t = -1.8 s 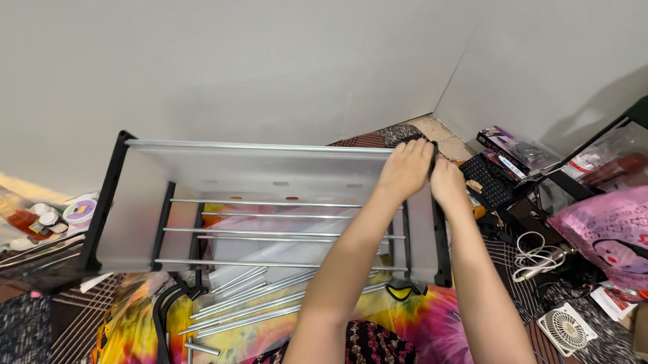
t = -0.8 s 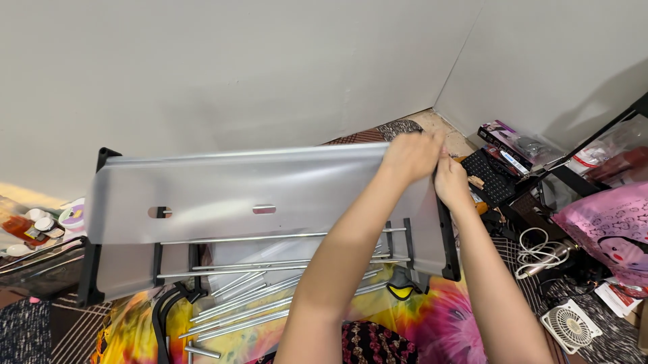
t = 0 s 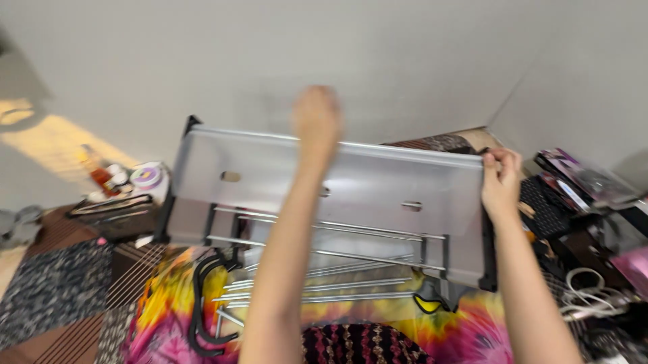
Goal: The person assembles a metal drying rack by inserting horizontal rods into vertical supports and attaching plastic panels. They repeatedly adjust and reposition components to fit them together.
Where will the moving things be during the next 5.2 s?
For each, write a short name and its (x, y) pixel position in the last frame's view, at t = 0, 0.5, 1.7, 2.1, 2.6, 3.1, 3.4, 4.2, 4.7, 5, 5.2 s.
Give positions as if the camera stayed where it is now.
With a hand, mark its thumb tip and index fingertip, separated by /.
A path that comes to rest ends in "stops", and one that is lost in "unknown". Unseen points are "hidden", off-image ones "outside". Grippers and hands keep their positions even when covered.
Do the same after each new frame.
metal rack frame with black supports and translucent sides: (326, 231) (326, 242) (334, 239) (328, 235) (330, 234) (327, 237) (312, 243) (305, 247) (302, 250) (299, 245) (298, 246)
translucent plastic panel with three slots: (326, 182) (337, 185) (349, 193) (365, 193) (382, 194) (397, 196) (402, 210) (377, 213) (380, 221) (379, 209) (382, 213)
long silver metal rod: (334, 144) (337, 145) (340, 149) (343, 147) (345, 145) (347, 146) (352, 160) (326, 163) (329, 166) (328, 156) (330, 161)
left hand: (333, 104)/(328, 94) (169, 166)/(181, 175) (189, 162)/(185, 170) (190, 163)/(188, 174) (193, 161)/(190, 174) (190, 167)/(186, 180) (186, 175)/(181, 187) (192, 160)/(184, 162) stops
right hand: (489, 157)/(489, 158) (455, 131)/(472, 132) (305, 146)/(316, 145) (309, 147)/(323, 140) (304, 142)/(319, 142) (304, 144)/(317, 139) (227, 135)/(244, 140) (214, 159)/(238, 154) (208, 146)/(236, 162) (215, 154)/(242, 152) (215, 154)/(237, 150)

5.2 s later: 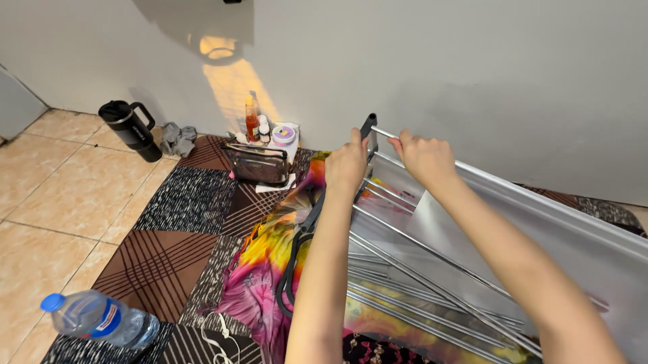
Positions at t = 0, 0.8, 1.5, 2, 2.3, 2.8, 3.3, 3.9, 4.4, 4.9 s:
metal rack frame with black supports and translucent sides: (440, 263) (444, 266) (442, 266) (444, 267) (446, 264) (452, 264) (457, 259) (484, 238) (494, 228) (494, 228)
translucent plastic panel with three slots: (577, 278) (582, 271) (576, 302) (587, 287) (583, 301) (601, 299) (620, 286) outside outside outside
long silver metal rod: (521, 192) (523, 187) (526, 210) (527, 199) (528, 207) (533, 200) (548, 192) (572, 189) (566, 184) (561, 172)
left hand: (368, 137)/(357, 139) (370, 138)/(359, 136) (372, 137)/(360, 136) (374, 138)/(362, 139) (376, 136)/(361, 138) (376, 136)/(363, 138) (367, 132)/(354, 130) (370, 121)/(359, 114) (437, 156)/(429, 155) (500, 220)/(502, 211)
right hand: (390, 140)/(411, 143) (390, 139)/(417, 144) (386, 135)/(403, 145) (389, 127)/(399, 149) (386, 131)/(401, 141) (388, 130)/(403, 137) (405, 143)/(425, 145) (416, 215)/(438, 208) (421, 239)/(432, 226) (442, 267)/(454, 254)

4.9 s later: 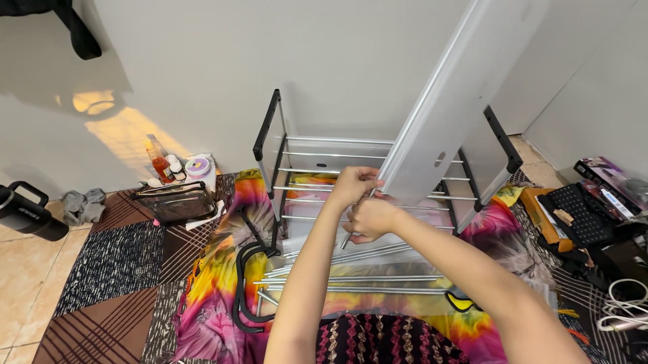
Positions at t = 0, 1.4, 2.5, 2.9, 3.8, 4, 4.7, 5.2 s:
translucent plastic panel with three slots: (466, 86) (522, 167) (422, 219) (454, 220) (450, 211) (453, 210) (448, 194) (459, 197)
long silver metal rod: (405, 131) (423, 181) (359, 198) (354, 196) (306, 191) (294, 188) (269, 188) (265, 179)
left hand: (381, 183)/(382, 175) (304, 203)/(308, 221) (263, 205)/(274, 201) (273, 195)/(281, 186) (292, 187)/(307, 185) (306, 185)/(317, 180) (315, 180)/(332, 178) (321, 176)/(332, 174)
right hand: (354, 239)/(360, 223) (347, 197)/(350, 185) (371, 203)/(371, 196) (403, 201)/(403, 194) (393, 197)/(397, 190) (394, 196)/(398, 190) (391, 186)/(395, 179) (402, 184)/(408, 177)

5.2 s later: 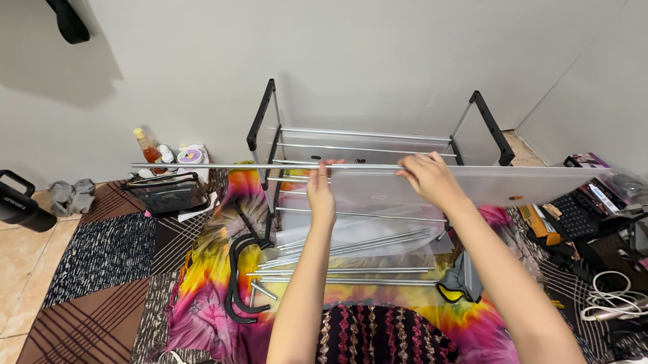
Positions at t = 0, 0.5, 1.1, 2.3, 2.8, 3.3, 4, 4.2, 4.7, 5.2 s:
translucent plastic panel with three slots: (454, 187) (455, 193) (480, 203) (366, 255) (360, 248) (353, 250) (352, 250) (352, 250) (350, 233) (348, 232)
long silver metal rod: (263, 166) (239, 169) (173, 165) (265, 166) (304, 164) (340, 202) (363, 253) (359, 275) (354, 264) (352, 247)
left hand: (319, 164)/(330, 163) (322, 165)/(334, 164) (303, 166)/(310, 165) (275, 245)/(272, 251) (267, 260)/(266, 257) (280, 263)/(278, 261) (301, 261)/(308, 250) (308, 278)/(314, 271) (307, 266)/(309, 258) (307, 252)/(308, 247)
right hand: (399, 174)/(405, 167) (402, 174)/(407, 169) (425, 179)/(421, 173) (443, 233)/(450, 227) (437, 233)/(444, 231) (419, 223)/(425, 209) (394, 257)/(396, 253) (398, 276)/(398, 273) (390, 262)/(390, 258) (389, 241)/(388, 238)

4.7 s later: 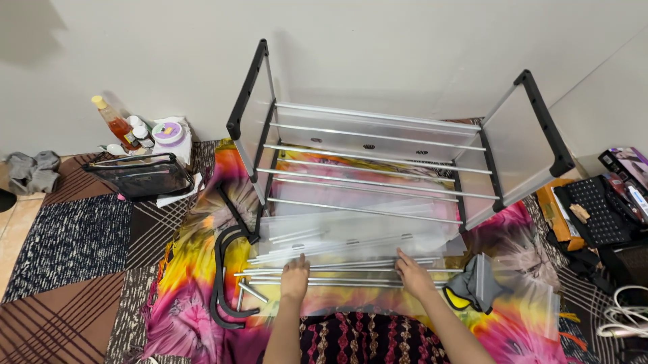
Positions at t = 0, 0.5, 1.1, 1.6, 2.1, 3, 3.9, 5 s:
metal rack frame with black supports and translucent sides: (375, 178) (375, 178) (375, 178) (375, 178) (375, 178) (373, 183) (382, 243) (382, 238)
translucent plastic panel with three slots: (353, 237) (352, 235) (357, 228) (359, 229) (352, 216) (362, 232) stops
long silver metal rod: (356, 270) (355, 251) (343, 245) (341, 245) (341, 245) (341, 245) hidden hidden
left hand: (303, 271)/(305, 261) (303, 254)/(304, 248) (294, 244)/(278, 236) (281, 244)/(268, 240) (283, 219)/(281, 208) (355, 208)/(344, 197) (207, 172)/(180, 148) (215, 150)/(208, 170)
right hand: (398, 271)/(398, 267) (398, 247)/(397, 243) (387, 247)/(389, 232) (419, 228)/(440, 218) (395, 238)/(397, 212) (385, 211)/(398, 218) (586, 166)/(620, 163) (582, 180)/(585, 191)

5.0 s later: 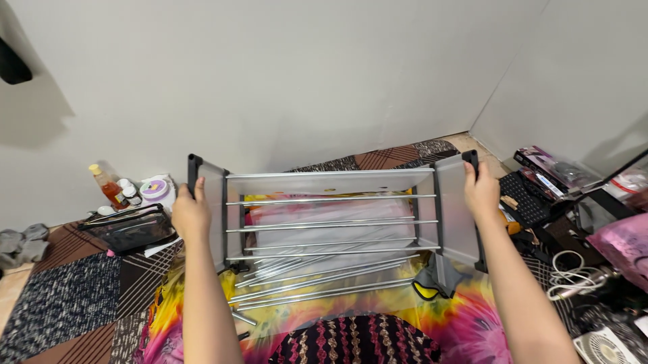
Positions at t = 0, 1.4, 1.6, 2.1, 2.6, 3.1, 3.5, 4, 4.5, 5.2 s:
metal rack frame with black supports and translucent sides: (332, 222) (330, 225) (329, 226) (332, 225) (320, 229) (318, 236) (317, 236) (309, 232) (312, 229) (313, 217)
left hand: (201, 178)/(196, 195) (194, 180)/(190, 198) (195, 182)/(187, 197) (311, 175)/(292, 154) (462, 152)/(466, 167) (463, 159)/(462, 174) (462, 163)/(460, 176) (452, 145)/(454, 159) (451, 145)/(455, 161) (415, 171)/(410, 170)
right hand: (467, 164)/(474, 172) (463, 153)/(470, 160) (463, 158)/(474, 158) (467, 175)/(482, 174) (458, 170)/(471, 173) (458, 178)/(470, 182) (456, 182)/(470, 184) (443, 168)/(452, 169) (473, 156)/(480, 167) (455, 208)/(458, 208)

